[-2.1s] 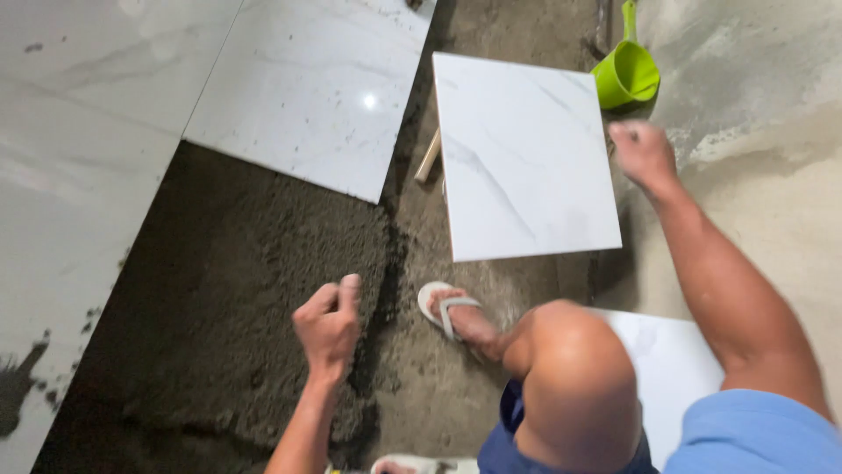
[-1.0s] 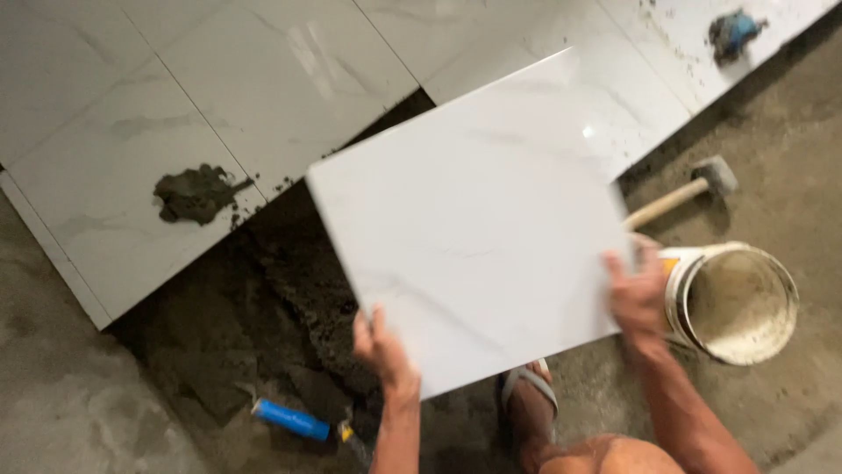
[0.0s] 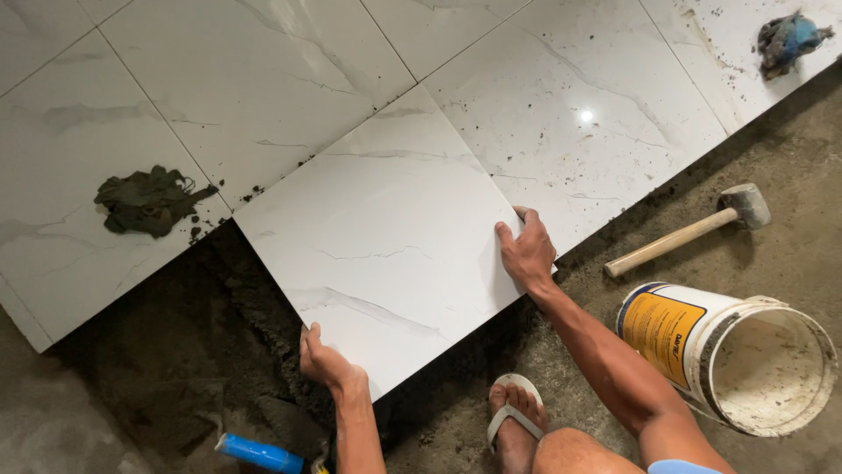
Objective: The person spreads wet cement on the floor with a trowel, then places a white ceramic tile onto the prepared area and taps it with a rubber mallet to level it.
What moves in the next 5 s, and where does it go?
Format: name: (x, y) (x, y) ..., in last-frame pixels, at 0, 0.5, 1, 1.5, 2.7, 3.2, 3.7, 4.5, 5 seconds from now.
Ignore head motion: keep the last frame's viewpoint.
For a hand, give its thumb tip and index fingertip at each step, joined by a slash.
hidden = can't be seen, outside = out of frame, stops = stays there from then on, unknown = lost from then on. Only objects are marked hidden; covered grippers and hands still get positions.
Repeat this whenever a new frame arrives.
rubber mallet with wooden handle: (697, 229) (697, 229) (697, 229) (697, 229) (697, 229) (697, 229) (697, 229) (676, 238) (681, 225)
left hand: (315, 327)/(307, 321) (314, 328)/(304, 321) (323, 325)/(304, 315) (332, 323)/(301, 313) (342, 327)/(302, 319) (343, 323)/(300, 315) (345, 318)/(301, 310) (335, 315)/(290, 306) (333, 313)/(291, 302)
right hand: (499, 222)/(514, 211) (493, 225)/(511, 211) (487, 232)/(509, 216) (477, 228)/(509, 219) (545, 271)/(545, 276) (531, 265)/(538, 270) (546, 270)/(556, 277) (647, 224)/(675, 238) (678, 233)/(683, 226)

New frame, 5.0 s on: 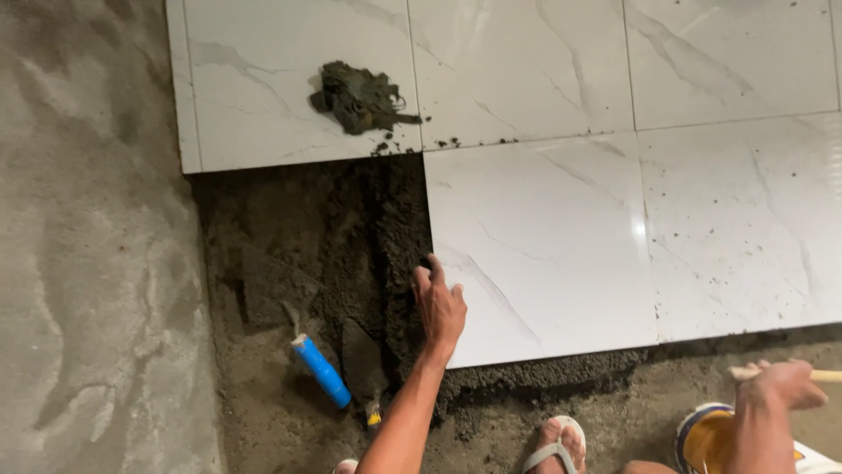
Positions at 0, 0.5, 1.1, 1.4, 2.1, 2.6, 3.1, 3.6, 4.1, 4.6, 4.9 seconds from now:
rubber mallet with wooden handle: (822, 375) (785, 310) (714, 301) (598, 288) (565, 256) (578, 277) (630, 271) (637, 263) (640, 252) (597, 356) (605, 357)
left hand: (460, 286)/(430, 256) (487, 376)/(500, 297) (476, 362)/(504, 322) (490, 371)/(512, 310) (533, 323)/(522, 252) (534, 325)/(524, 256) (583, 350)/(581, 279) (583, 351)/(581, 280) (565, 334)/(578, 260) (520, 343)/(554, 268) (528, 339)/(557, 266)
right hand: (796, 379)/(802, 376) (729, 336)/(752, 337) (676, 339)/(693, 338) (609, 340)/(608, 327) (576, 303)/(579, 315) (590, 322)/(591, 333) (633, 317)/(629, 330) (637, 303)/(634, 318) (639, 296)/(633, 310) (614, 400)/(614, 407) (618, 408)/(617, 416)

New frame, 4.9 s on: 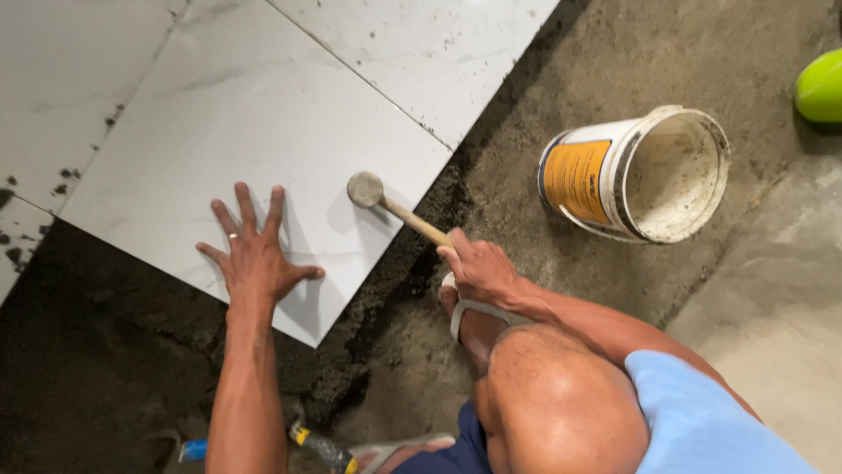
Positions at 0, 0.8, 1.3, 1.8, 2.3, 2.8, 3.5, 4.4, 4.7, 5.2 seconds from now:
rubber mallet with wooden handle: (407, 216) (426, 231) (416, 235) (383, 251) (374, 258) (377, 258) (378, 223) (267, 137) (293, 154) (362, 165)
left hand: (323, 276)/(279, 191) (351, 253)/(274, 191) (350, 253)/(273, 192) (310, 296)/(248, 227) (290, 297)/(247, 226) (290, 299)/(248, 226) (305, 278)/(248, 220) (304, 249)/(221, 189) (301, 250)/(217, 188) (310, 247)/(227, 188)
right hand: (440, 254)/(454, 253) (457, 262)/(470, 262) (443, 269)/(459, 269) (423, 282)/(441, 278) (415, 287)/(434, 281) (418, 287)/(436, 279) (413, 257)/(430, 258) (300, 174)/(330, 176) (315, 189)/(345, 193) (392, 200)/(411, 207)

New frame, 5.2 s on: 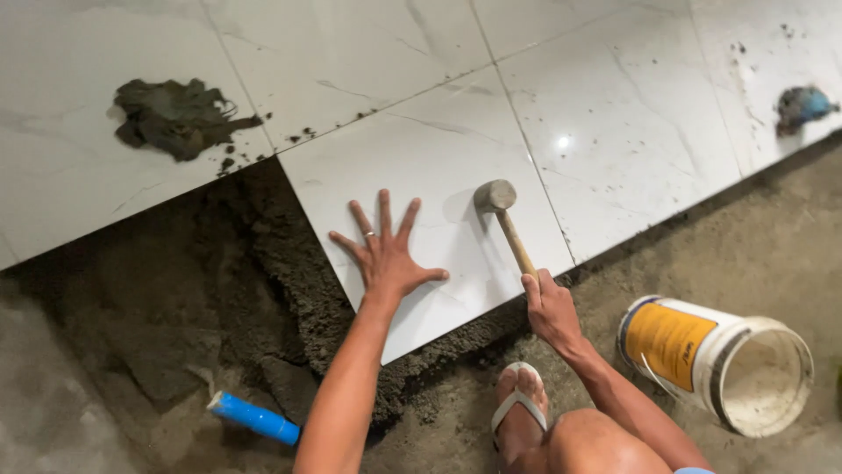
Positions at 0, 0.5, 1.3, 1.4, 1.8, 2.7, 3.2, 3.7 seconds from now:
white marble-patterned ceramic tile: (428, 211) (428, 211) (428, 211) (428, 211) (428, 211) (442, 208) (450, 207) (453, 212)
rubber mallet with wooden handle: (512, 237) (632, 303) (640, 302) stops
left hand: (449, 279)/(415, 202) (490, 342)/(497, 332) (424, 303)/(391, 301) (413, 310)/(384, 311) (397, 326)/(364, 328) (386, 316)/(357, 323) (376, 306)/(374, 321) (355, 301)/(358, 311)
right hand: (526, 276)/(530, 289) (600, 334)/(612, 336) (573, 266)/(579, 256) (583, 268)/(589, 256) (587, 285)/(579, 273) (576, 273)/(568, 265) (585, 273)/(575, 268) (604, 264)/(583, 261)

